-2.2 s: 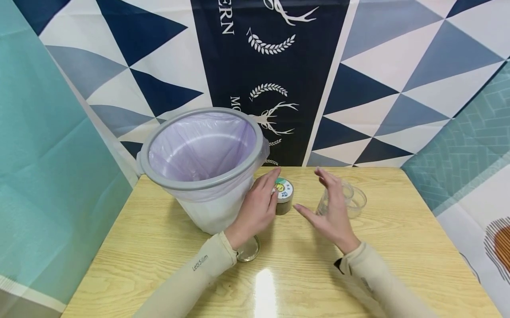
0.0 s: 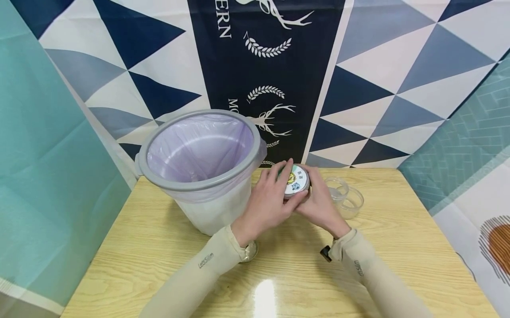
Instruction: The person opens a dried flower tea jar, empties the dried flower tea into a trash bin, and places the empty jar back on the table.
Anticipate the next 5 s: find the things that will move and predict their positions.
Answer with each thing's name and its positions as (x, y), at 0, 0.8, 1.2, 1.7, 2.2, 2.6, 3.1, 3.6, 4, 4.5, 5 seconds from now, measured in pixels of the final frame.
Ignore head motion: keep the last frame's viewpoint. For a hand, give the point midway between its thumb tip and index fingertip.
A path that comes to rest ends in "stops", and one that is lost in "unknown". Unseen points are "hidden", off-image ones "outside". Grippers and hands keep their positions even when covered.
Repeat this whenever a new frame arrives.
clear plastic tea jar: (298, 189) (303, 205) (301, 209) (302, 213) (305, 206) (305, 209) (305, 210) (304, 212) stops
jar lid with white and green label: (295, 179) (292, 199) (290, 203) (291, 207) (293, 200) (293, 203) (291, 204) (291, 207) stops
left hand: (307, 176) (314, 194) (311, 197) (309, 199) (315, 198) (312, 205) (311, 206) (310, 208) stops
right hand: (298, 184) (300, 203) (296, 209) (298, 210) (304, 204) (303, 208) stops

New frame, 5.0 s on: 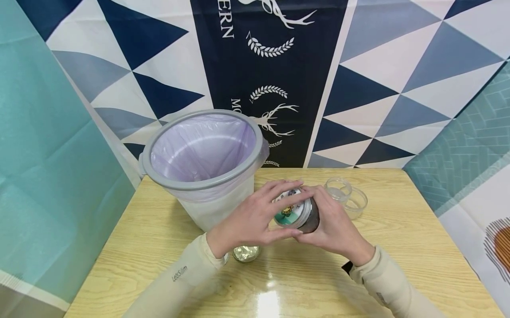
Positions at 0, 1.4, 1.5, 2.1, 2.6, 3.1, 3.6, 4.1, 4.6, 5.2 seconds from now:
clear plastic tea jar: (304, 214) (303, 215) (304, 215) (304, 215) (304, 215) (305, 215) (306, 215) (307, 213) (308, 209) (310, 201)
jar lid with white and green label: (290, 208) (289, 207) (288, 207) (289, 207) (290, 207) (290, 207) (292, 208) (287, 206) (283, 206) (244, 232)
left hand: (313, 212) (314, 214) (314, 217) (315, 217) (315, 215) (313, 211) (317, 216) (310, 203) (302, 208) (260, 232)
right hand: (304, 211) (303, 211) (302, 211) (303, 212) (304, 213) (303, 212) (305, 212) (305, 212) (307, 210) (313, 201)

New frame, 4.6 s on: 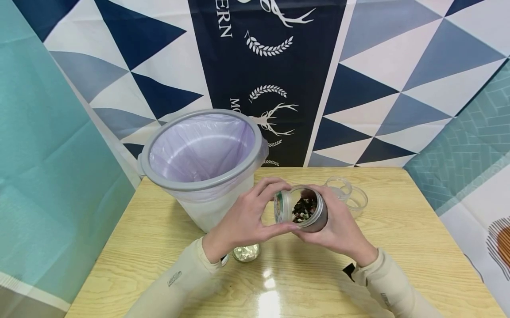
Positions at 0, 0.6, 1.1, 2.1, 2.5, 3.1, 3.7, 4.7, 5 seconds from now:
clear plastic tea jar: (308, 209) (310, 201) (314, 195) (318, 187) (318, 187) (317, 187) (311, 149) (286, 112) (269, 93)
jar lid with white and green label: (282, 208) (243, 234) (201, 242) (182, 245) stops
dried flower tea: (305, 209) (311, 202) (315, 195) (318, 187) (318, 188) (317, 188) (310, 152) (288, 122) (274, 107)
left hand: (301, 208) (260, 233) (214, 243) (196, 238) (195, 242) (195, 240) (138, 163) (169, 137) (166, 136)
right hand: (307, 210) (313, 202) (317, 195) (318, 188) (318, 188) (318, 188) (311, 151) (288, 116) (273, 98)

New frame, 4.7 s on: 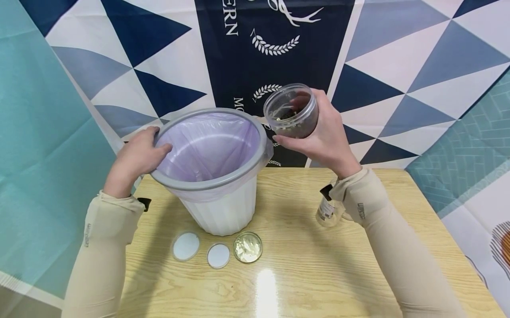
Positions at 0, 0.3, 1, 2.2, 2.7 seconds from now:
clear plastic tea jar: (292, 112) (276, 93) (246, 90) (239, 92) (236, 90)
dried flower tea: (295, 122) (281, 106) (254, 102) (245, 105) (239, 103)
right hand: (294, 116) (280, 98) (254, 94) (246, 89) (245, 84)

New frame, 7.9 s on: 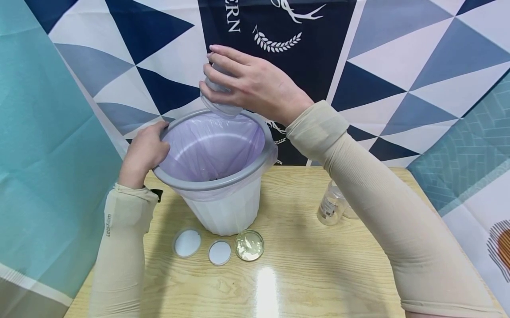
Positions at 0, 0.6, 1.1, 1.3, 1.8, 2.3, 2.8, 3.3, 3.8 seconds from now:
clear plastic tea jar: (223, 88) (228, 93) (239, 102) (250, 99) (299, 140) (306, 173) (293, 197) (282, 208) (278, 215)
left hand: (173, 132) (176, 127) (194, 114) (220, 124) (279, 178) (292, 206) (283, 222) (277, 233) (275, 240)
right hand: (227, 75) (234, 77) (244, 95) (255, 100) (301, 140) (310, 173) (298, 198) (290, 209) (287, 216)

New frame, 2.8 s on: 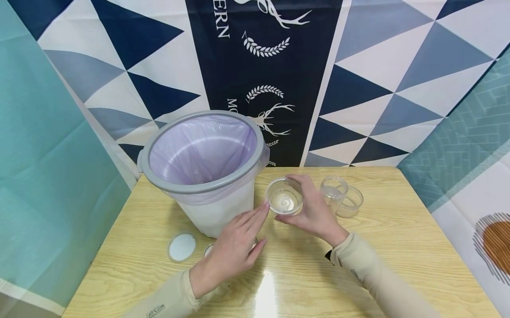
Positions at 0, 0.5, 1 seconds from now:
clear plastic tea jar: (285, 198) (275, 210) (272, 217)
left hand: (276, 223) (270, 234) (269, 241)
right hand: (290, 198) (283, 210) (281, 217)

